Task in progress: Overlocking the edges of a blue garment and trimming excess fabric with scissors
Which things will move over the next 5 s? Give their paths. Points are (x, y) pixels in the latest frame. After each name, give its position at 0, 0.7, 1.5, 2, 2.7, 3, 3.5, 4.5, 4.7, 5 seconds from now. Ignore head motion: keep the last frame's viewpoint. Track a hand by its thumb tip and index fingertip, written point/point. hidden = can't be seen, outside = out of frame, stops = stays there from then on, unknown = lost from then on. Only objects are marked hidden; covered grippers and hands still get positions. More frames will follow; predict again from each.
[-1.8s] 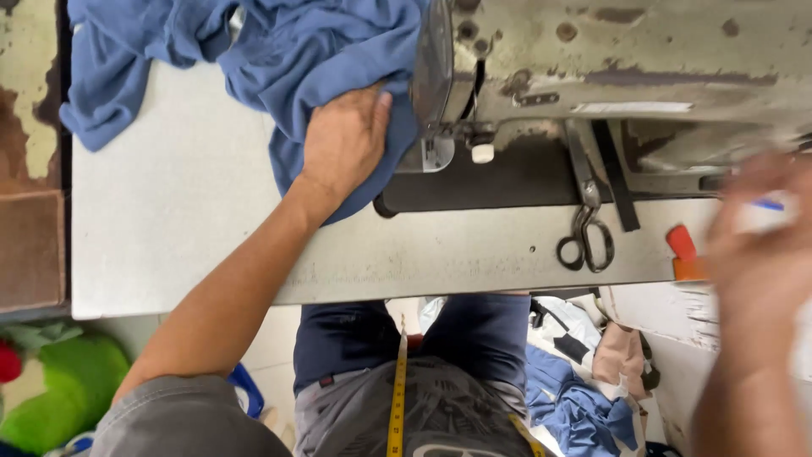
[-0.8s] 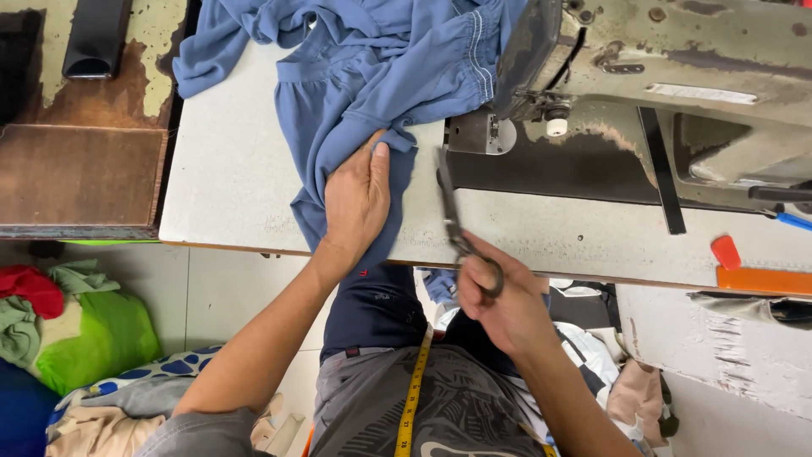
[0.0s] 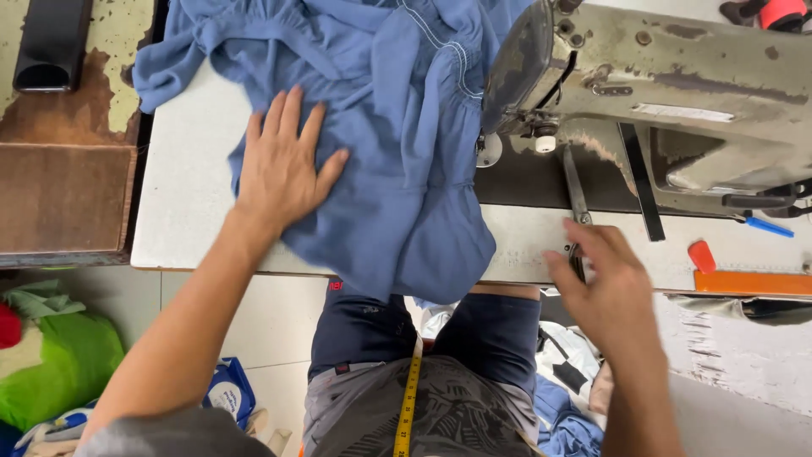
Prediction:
blue garment: (368, 127) (319, 185) (362, 233) (355, 237) (369, 241) (374, 273) (371, 315) (321, 320) (354, 326) (385, 334)
left hand: (349, 154)/(320, 106) (368, 156)/(361, 125) (386, 89)/(381, 80) (438, 172)/(433, 168) (439, 161)/(444, 156) (427, 202)/(422, 190) (353, 313)/(371, 326) (375, 336)/(380, 325) (376, 326)/(379, 318) (425, 341)/(421, 331)
right hand: (546, 259)/(562, 222) (437, 243)/(444, 237) (523, 405)/(524, 382) (447, 186)/(457, 187) (438, 190)/(438, 182) (441, 196)/(438, 205) (389, 332)/(385, 328) (368, 333)/(356, 321) (423, 301)/(413, 297) (502, 296)/(491, 286)

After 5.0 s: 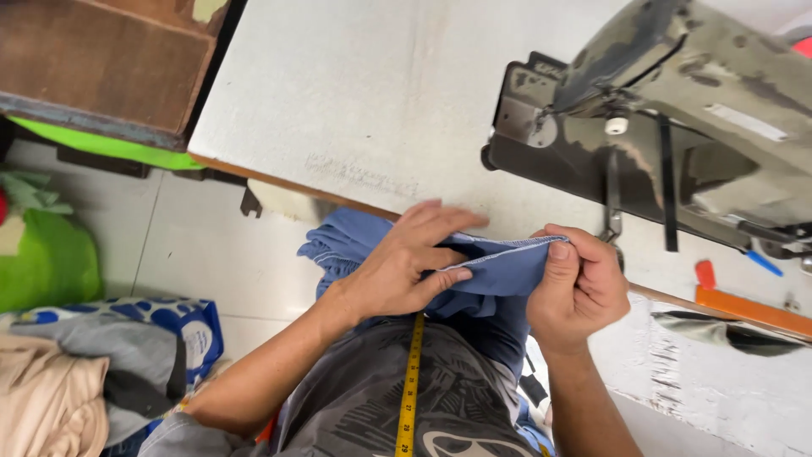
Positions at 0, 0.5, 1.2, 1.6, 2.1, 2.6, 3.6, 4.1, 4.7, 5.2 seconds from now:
blue garment: (438, 260) (552, 333) (470, 201) (474, 200) (479, 195) (477, 190) (477, 189) (473, 196) (471, 195) (477, 215)
left hand: (475, 272)/(468, 267) (498, 365)/(489, 341) (458, 131)/(454, 127) (459, 128)/(459, 122) (482, 127)/(506, 125) (512, 127)/(504, 127) (536, 155)/(530, 123) (534, 157)/(532, 124) (535, 160)/(534, 126) (507, 232)/(509, 186)
right hand: (565, 237)/(553, 229) (750, 437)/(784, 411) (564, 132)/(574, 133) (559, 145)/(555, 147) (530, 189)/(545, 157) (532, 187)/(552, 154) (547, 170)/(557, 180) (735, 217)/(733, 214) (677, 212)/(685, 203) (519, 273)/(520, 270)

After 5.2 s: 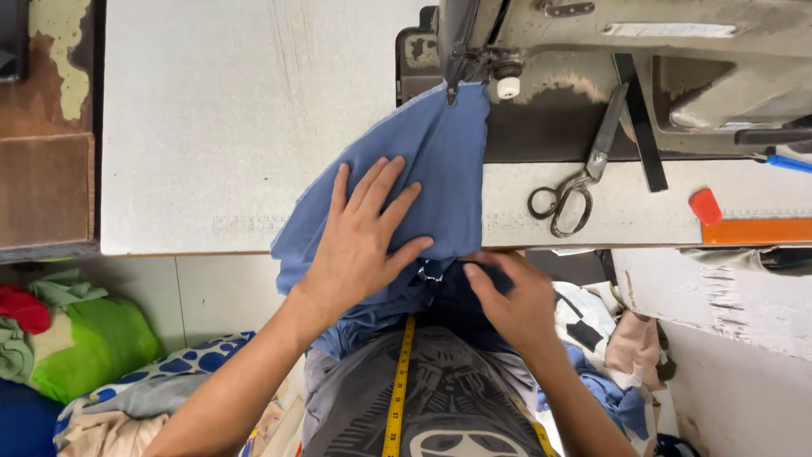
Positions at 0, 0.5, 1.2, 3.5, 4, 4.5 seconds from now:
blue garment: (400, 222) (404, 221) (392, 201) (380, 169) (371, 163) (378, 165)
left hand: (431, 235)/(418, 182) (414, 232)/(409, 160) (396, 170)/(400, 94) unknown
right hand: (468, 269)/(473, 261) (481, 284)/(481, 282) (479, 269)/(475, 277) (496, 146)/(510, 127) (440, 273)/(441, 275) (489, 275)/(484, 275)

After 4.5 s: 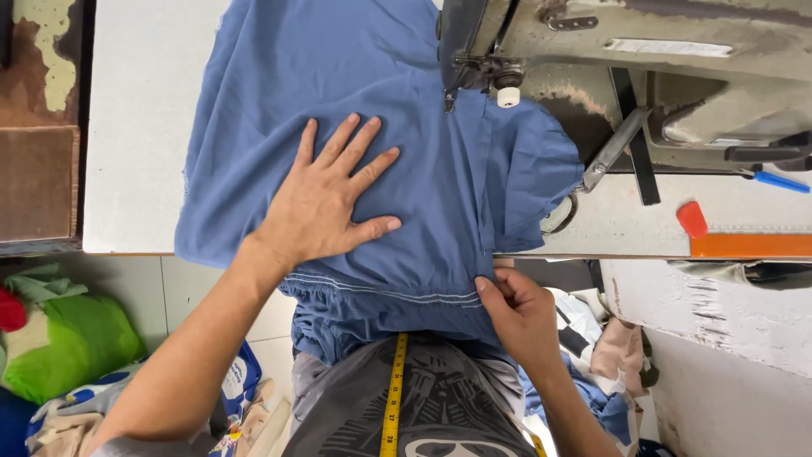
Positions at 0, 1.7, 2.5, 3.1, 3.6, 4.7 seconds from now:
blue garment: (374, 171) (348, 182) (326, 173) (328, 145) (326, 139) (320, 136)
left hand: (403, 228)/(399, 149) (199, 287)/(208, 278) (5, 152)/(4, 136) (449, 216)/(437, 150) (452, 183)/(441, 115) (439, 153)/(429, 154)
right hand: (481, 286)/(477, 286) (487, 237)/(498, 219) (484, 226)/(486, 205) (464, 226)/(467, 199) (465, 189)/(470, 162) (482, 168)/(457, 150)

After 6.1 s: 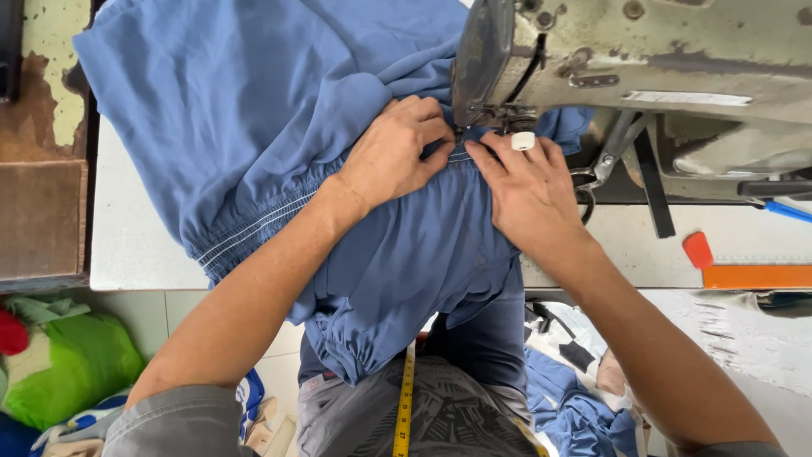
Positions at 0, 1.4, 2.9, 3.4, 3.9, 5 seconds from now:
blue garment: (324, 152) (317, 156) (331, 142) (288, 150) (248, 166) (239, 179)
left hand: (453, 146)/(443, 144) (465, 175)/(449, 112) (474, 162)/(462, 80) (358, 181)/(326, 86) (363, 254)/(326, 155) (346, 237)/(325, 222)
right hand: (498, 168)/(470, 142) (486, 187)/(477, 159) unknown

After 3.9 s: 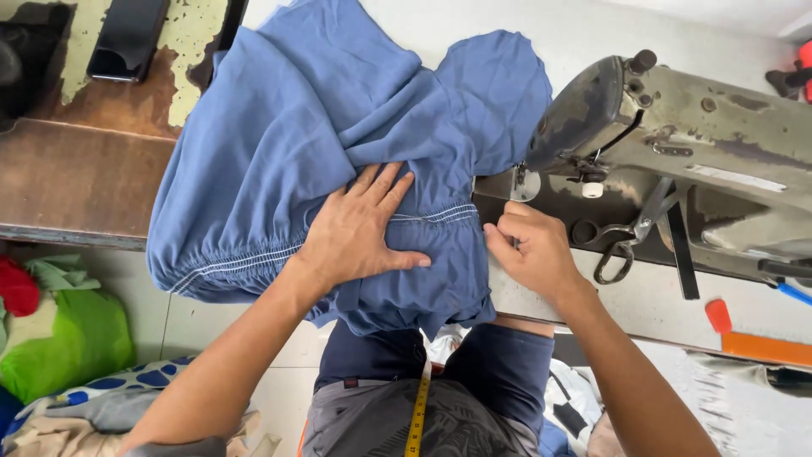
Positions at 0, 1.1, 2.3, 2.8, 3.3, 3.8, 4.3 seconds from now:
blue garment: (343, 171) (337, 180) (349, 128) (351, 163) (344, 181) (367, 178) (387, 174)
left hand: (426, 266)/(409, 174) (417, 247)/(401, 231) unknown
right hand: (484, 225)/(513, 251) (501, 231)/(510, 247) (432, 172)/(438, 141) (466, 143)/(463, 108) (449, 268)/(468, 271) (531, 264)/(525, 268) (529, 258)/(530, 271)

